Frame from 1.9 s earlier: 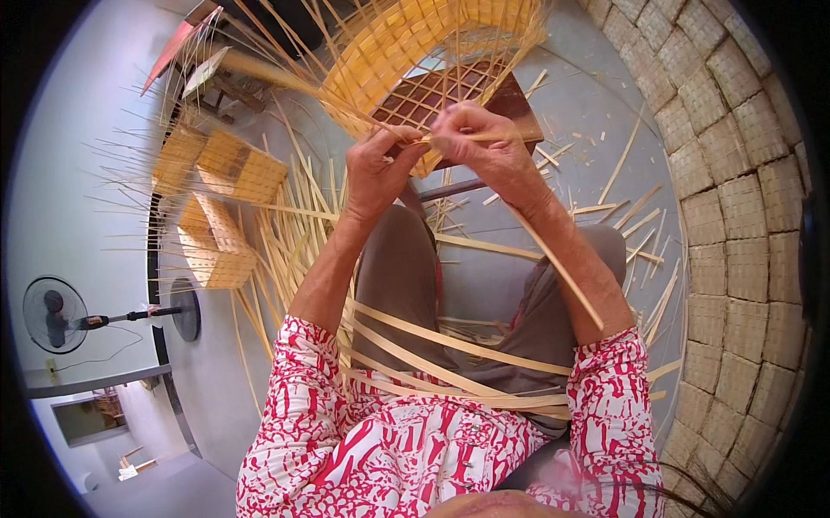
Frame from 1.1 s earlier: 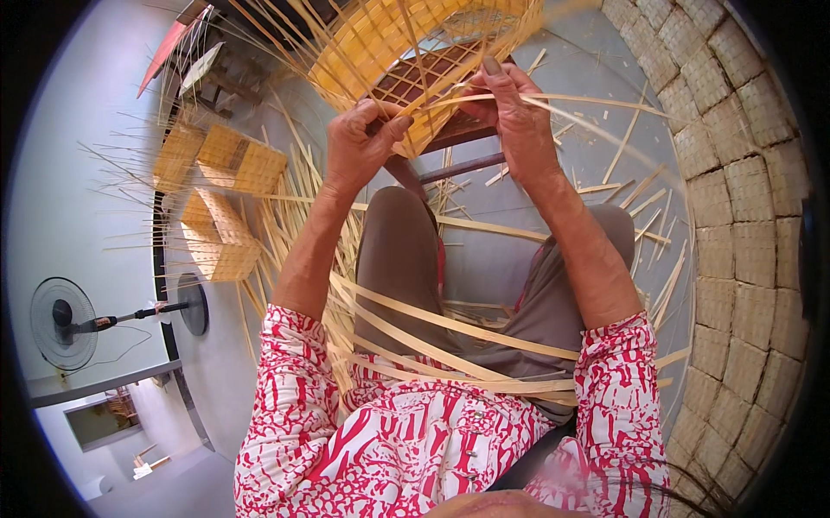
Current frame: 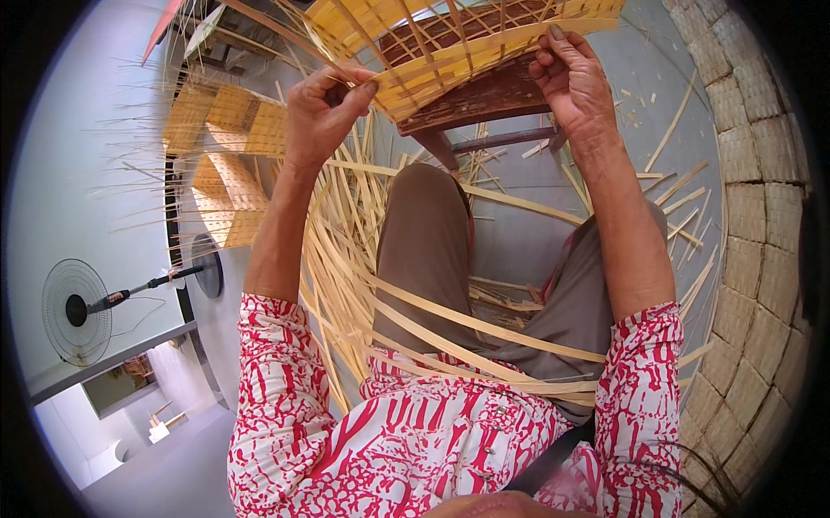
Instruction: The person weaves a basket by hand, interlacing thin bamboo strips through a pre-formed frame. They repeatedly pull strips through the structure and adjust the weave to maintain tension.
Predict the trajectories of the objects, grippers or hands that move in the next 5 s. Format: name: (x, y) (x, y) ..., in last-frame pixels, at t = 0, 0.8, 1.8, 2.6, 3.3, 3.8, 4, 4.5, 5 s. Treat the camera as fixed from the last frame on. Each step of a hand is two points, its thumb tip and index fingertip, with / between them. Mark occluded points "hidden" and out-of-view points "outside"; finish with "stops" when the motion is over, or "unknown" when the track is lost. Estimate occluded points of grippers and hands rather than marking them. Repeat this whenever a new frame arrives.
yellow rectangular woven basket with upright ribs: (454, 26) outside outside (461, 27) (443, 18) (433, 12) (433, 12) (429, 23) (443, 19)
thin flat bamboo strip: (480, 45) (517, 32) (526, 35) (491, 53) (493, 56) (485, 45) (487, 31) (491, 32) (499, 44)
left hand: (374, 83)/(375, 76) (480, 46)/(484, 29) (479, 34)/(472, 27) (423, 57)/(418, 47) (471, 56)/(476, 33) (469, 46)/(469, 38) (473, 32)/(471, 27) (474, 24)/(471, 24) (470, 36)/(474, 33)
right hand: (558, 31)/(557, 29) (542, 38)/(539, 29) (529, 16)/(513, 15) (543, 46)/(534, 56) (527, 71)/(518, 55) (497, 44)/(494, 27) (505, 37)/(510, 34) (571, 21)/(583, 8) (539, 24)/(552, 28)

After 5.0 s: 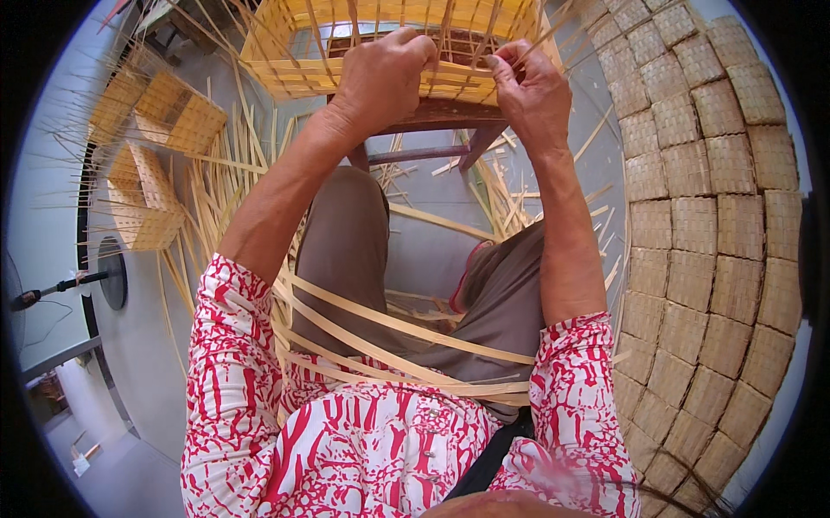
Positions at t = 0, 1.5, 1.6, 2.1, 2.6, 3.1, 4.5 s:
yellow rectangular woven basket with upright ribs: (402, 36) (450, 57) (469, 64) (448, 45) stops
small bunch of long bamboo strips: (402, 363) (402, 363) (402, 363) (385, 320) (369, 283) (391, 237) (394, 308)
left hand: (423, 56)/(427, 55) (275, 45)/(252, 30) (279, 61)/(262, 42) (277, 290)/(276, 278) (306, 319)/(308, 305) (294, 321)/(294, 319) (66, 341)/(62, 320)
right hand: (490, 57)/(500, 61) (494, 77)/(495, 73) (510, 76)/(511, 66) (445, 284)/(436, 279) (440, 325)/(426, 308) (471, 282)/(454, 248) (411, 333)/(394, 307)

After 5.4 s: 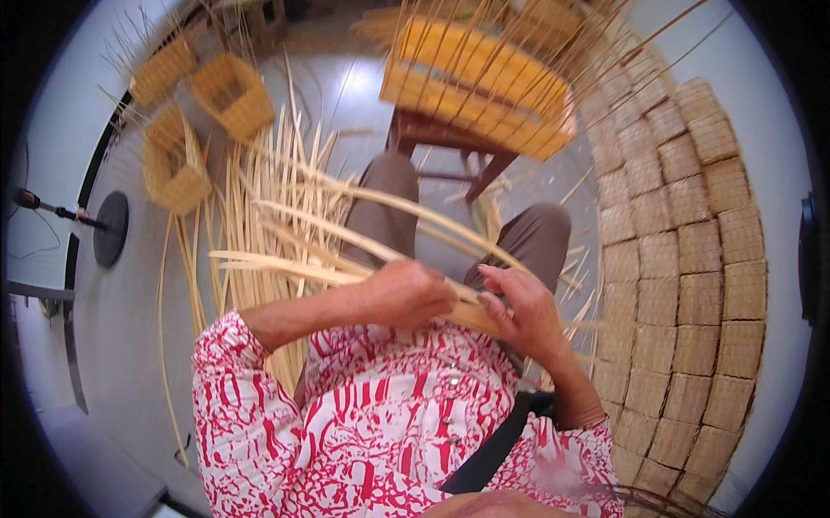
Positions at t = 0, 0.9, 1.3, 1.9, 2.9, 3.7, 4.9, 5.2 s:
yellow rectangular woven basket with upright ribs: (477, 85) (477, 85) (477, 85) (477, 85) (484, 83) (491, 78) (450, 68) (470, 69)
thin flat bamboo strip: (409, 290) (461, 139) (476, 146) (475, 93) (477, 99) (467, 86) (547, 77) (541, 101)
small bunch of long bamboo strips: (415, 265) (440, 298) stops
left hand: (444, 307)/(442, 304) (505, 170)/(488, 157) (422, 76)/(413, 59) (460, 25)/outside (543, 73)/(537, 51) (576, 94)/(568, 85) (534, 93)/(553, 95) (533, 97)/(553, 96)
right hand: (485, 300)/(487, 274) (609, 247)/(601, 247) (580, 192)/(574, 187) (522, 120)/(520, 121) (484, 102)/(485, 105) (531, 137)/(533, 138) (633, 120)/(625, 108) (583, 134)/(583, 135)

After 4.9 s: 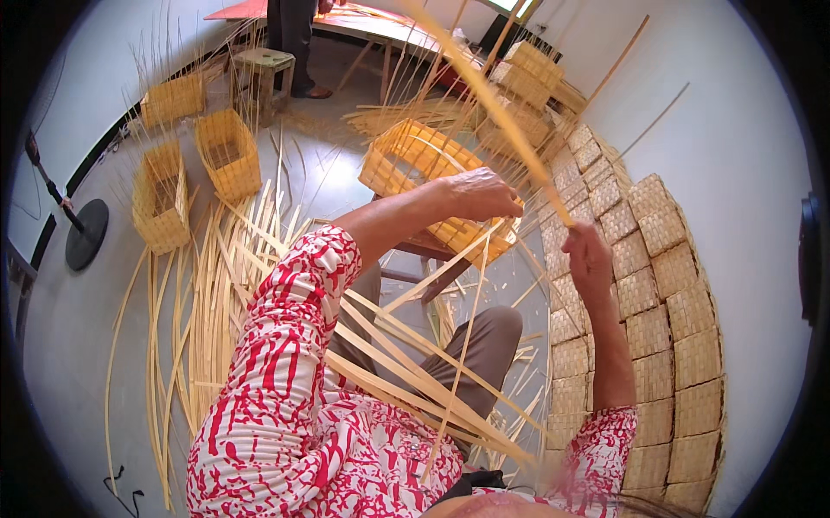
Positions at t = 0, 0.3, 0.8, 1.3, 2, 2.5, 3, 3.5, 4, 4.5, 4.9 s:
yellow rectangular woven basket with upright ribs: (438, 188) (454, 191) (459, 200) (453, 192) (454, 198) (453, 199) (454, 204) (463, 204) (463, 205) (459, 208) (442, 191)
thin flat bamboo strip: (512, 201) (506, 219) (495, 201) (492, 201) (498, 212) (498, 217) (499, 219) (501, 224) (506, 228) (495, 241) (482, 229)
left hand: (501, 213)/(516, 215) (499, 217)/(515, 216) (406, 50)/(391, 39) (437, 160)/(444, 144) (453, 182)/(463, 173) (450, 181)/(455, 178) (436, 190)/(458, 175) (446, 183)/(467, 164) (475, 206)/(478, 208) (466, 219)/(469, 212) (448, 209)/(461, 189)
right hand: (578, 233)/(572, 225) (538, 248)/(538, 248) (549, 250)/(545, 249) (555, 264)/(549, 255) (560, 267)/(556, 259) (558, 265)/(556, 258) (564, 265)/(561, 256) (566, 266)/(562, 255) (564, 264)/(562, 256) (545, 278)/(541, 271) (542, 275)/(541, 267)

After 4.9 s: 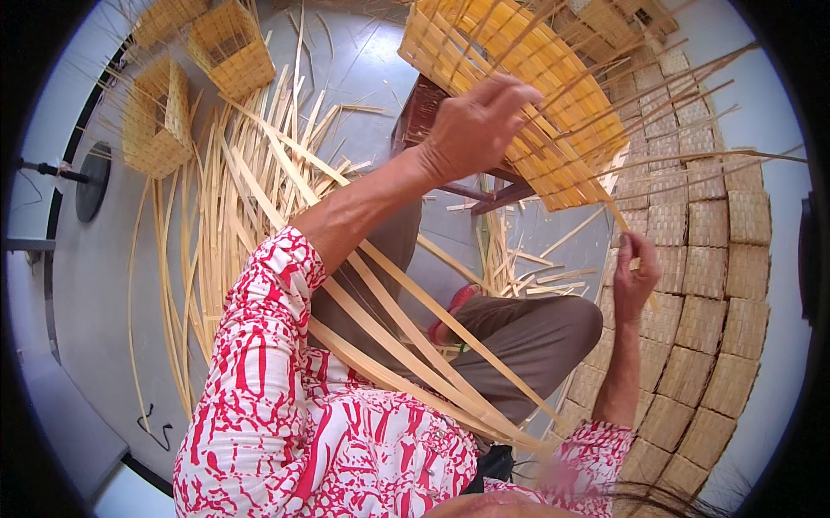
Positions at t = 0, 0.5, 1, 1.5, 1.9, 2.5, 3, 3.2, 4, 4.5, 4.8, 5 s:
yellow rectangular woven basket with upright ribs: (519, 97) (530, 98) (545, 117) (526, 90) (526, 86) (532, 105) (550, 135) (536, 134) (535, 177) (547, 130) (541, 100) (542, 97)
thin flat bamboo strip: (564, 152) (568, 161) (580, 177) (569, 148) (566, 145) (580, 159) (577, 185) (560, 179) (534, 185) (536, 164) (552, 154) (557, 168)
left hand: (523, 122)/(548, 98) (491, 83)/(514, 72) (498, 82)/(506, 80) (510, 73)/(508, 79) (512, 76)/(519, 78) (469, 90)/(491, 71) (566, 177)/(581, 166) (555, 170)/(559, 162) (525, 183)/(529, 180) (519, 168)/(516, 155) (511, 150)/(506, 144) (513, 154)/(507, 145)
right hand: (628, 239)/(630, 228) (604, 214)/(610, 196) (573, 193)/(585, 189) (583, 181)/(586, 191) (589, 186)/(593, 194) (628, 218)/(635, 210) (579, 192)/(578, 183) (566, 185)/(567, 176) (541, 189)/(561, 197) (553, 164)/(561, 159) (569, 170)/(562, 159) (590, 167)/(583, 154)

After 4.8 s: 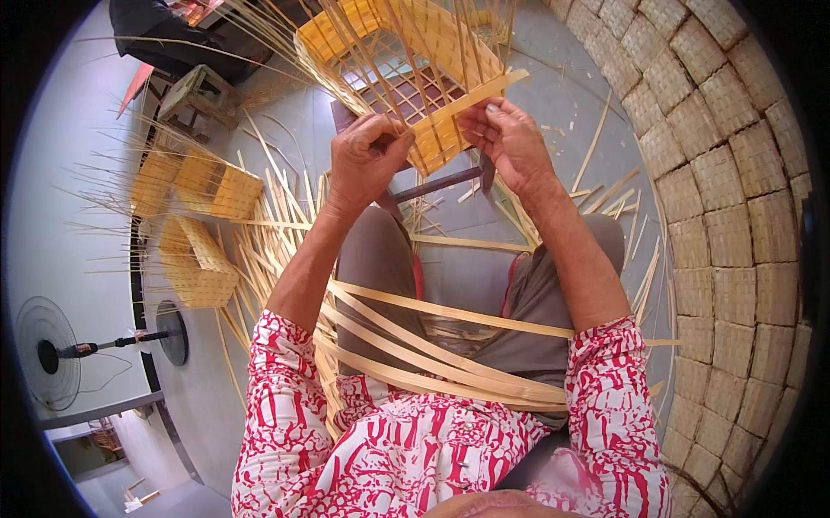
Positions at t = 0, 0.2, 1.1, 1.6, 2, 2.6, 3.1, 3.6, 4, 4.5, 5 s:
yellow rectangular woven basket with upright ribs: (405, 75) (399, 73) (396, 71) (406, 74) (410, 76) (408, 80) (401, 112) (383, 105) (403, 107) (390, 116) (389, 126)
thin flat bamboo strip: (454, 107) (469, 116) (493, 163) (533, 112) (542, 111) (496, 74) (490, 113) (460, 133) (463, 128) (431, 127) (423, 125)
left hand: (411, 136)/(403, 135) (416, 137)/(406, 134) (413, 135)/(408, 123) (411, 130)/(405, 124) (410, 128)/(406, 121) (390, 141)/(387, 135) (339, 152)/(340, 143) (331, 118)/(309, 103) (310, 105)/(308, 93) (417, 127)/(414, 117) (412, 129)/(408, 132)
right hand: (486, 107)/(474, 102) (503, 88)/(487, 82) (450, 88)/(453, 92) (507, 58)/(494, 49) (574, 99)/(557, 95) (561, 100)/(550, 50) (500, 112)/(495, 108) (478, 138)/(477, 135) (474, 136)/(467, 131) (443, 130)/(443, 123) (437, 124)/(455, 121)

